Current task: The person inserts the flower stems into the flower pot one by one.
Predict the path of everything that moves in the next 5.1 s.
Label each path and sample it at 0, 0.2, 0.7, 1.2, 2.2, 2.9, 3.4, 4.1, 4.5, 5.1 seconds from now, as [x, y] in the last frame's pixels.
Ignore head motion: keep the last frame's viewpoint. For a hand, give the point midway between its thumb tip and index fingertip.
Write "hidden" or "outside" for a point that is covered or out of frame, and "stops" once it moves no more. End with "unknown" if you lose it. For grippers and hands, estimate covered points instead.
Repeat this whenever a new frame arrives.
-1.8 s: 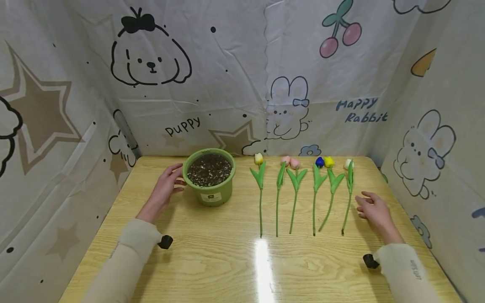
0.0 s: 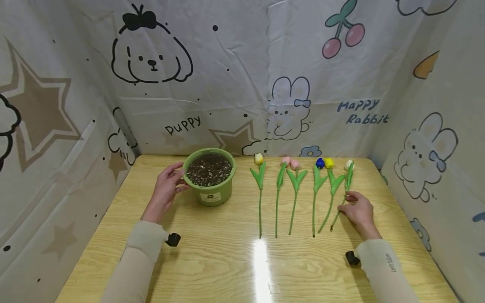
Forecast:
green flower pot with soil: [210, 177] [210, 177] [210, 177] [210, 177] [210, 177] [215, 179] [219, 181] [227, 184] stops
white tulip: [346, 191] [346, 191] [347, 192] [350, 192] [352, 192] [341, 177] [330, 157] [309, 130] [293, 121] [278, 118]
left hand: [185, 166] [185, 166] [185, 166] [185, 166] [186, 166] [190, 168] [195, 171] [202, 173] stops
right hand: [340, 198] [338, 198] [341, 200] [338, 202] [340, 200] [330, 183] [320, 170] [296, 152] [280, 143] [265, 140]

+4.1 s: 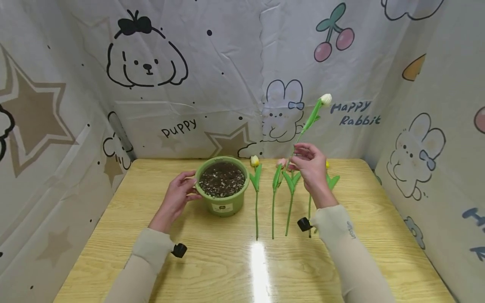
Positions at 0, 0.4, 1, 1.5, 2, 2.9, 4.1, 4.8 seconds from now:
white tulip: [303, 131] [287, 123] [272, 120] [259, 120] [254, 123] [232, 130] [222, 134] [217, 136]
right hand: [290, 153] [274, 144] [260, 142] [248, 143] [242, 144] [222, 152] [215, 155] [212, 159]

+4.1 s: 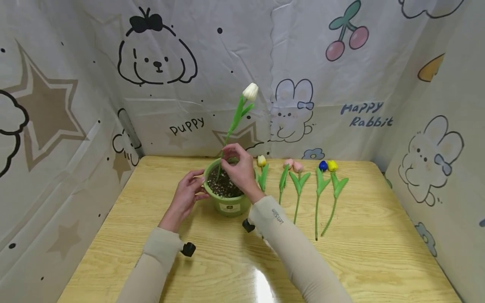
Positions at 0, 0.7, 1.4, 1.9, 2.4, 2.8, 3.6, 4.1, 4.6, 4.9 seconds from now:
white tulip: [230, 133] [225, 135] [222, 135] [218, 137] [216, 139] stops
right hand: [223, 154] [220, 158] [218, 160] [216, 163] [215, 166] [215, 168] [213, 161] [213, 164] stops

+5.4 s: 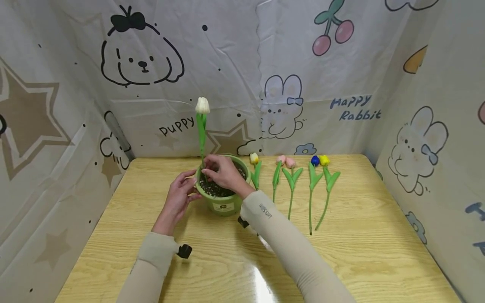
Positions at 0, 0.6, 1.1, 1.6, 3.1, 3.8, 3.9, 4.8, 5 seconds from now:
right hand: [203, 170] [203, 168] [204, 165] [205, 161] [283, 159] [331, 176] [333, 180] [327, 192] [325, 192]

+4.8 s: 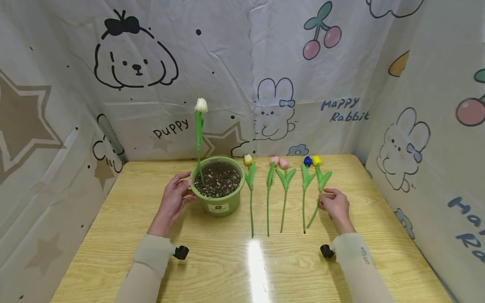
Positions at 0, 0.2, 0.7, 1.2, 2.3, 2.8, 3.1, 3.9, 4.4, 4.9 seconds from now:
yellow tulip: [320, 192] [320, 192] [320, 191] [320, 192] [321, 191] [322, 185] [321, 179] [303, 157] [283, 146] [262, 135]
right hand: [319, 191] [318, 192] [317, 194] [318, 195] [317, 194] [317, 189] [316, 185] [297, 167] [278, 156] [257, 149]

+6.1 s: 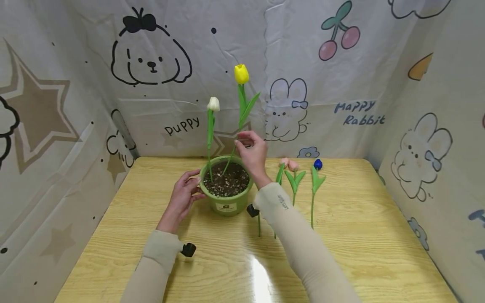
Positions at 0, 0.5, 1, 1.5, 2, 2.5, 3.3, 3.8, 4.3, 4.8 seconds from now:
yellow tulip: [240, 125] [236, 129] [235, 131] [228, 134] [227, 133] [224, 133] [221, 136] [219, 138] [215, 140] [214, 140]
right hand: [236, 138] [231, 140] [230, 142] [226, 144] [222, 146] [220, 148] [217, 152] [217, 155] [216, 158] [215, 159]

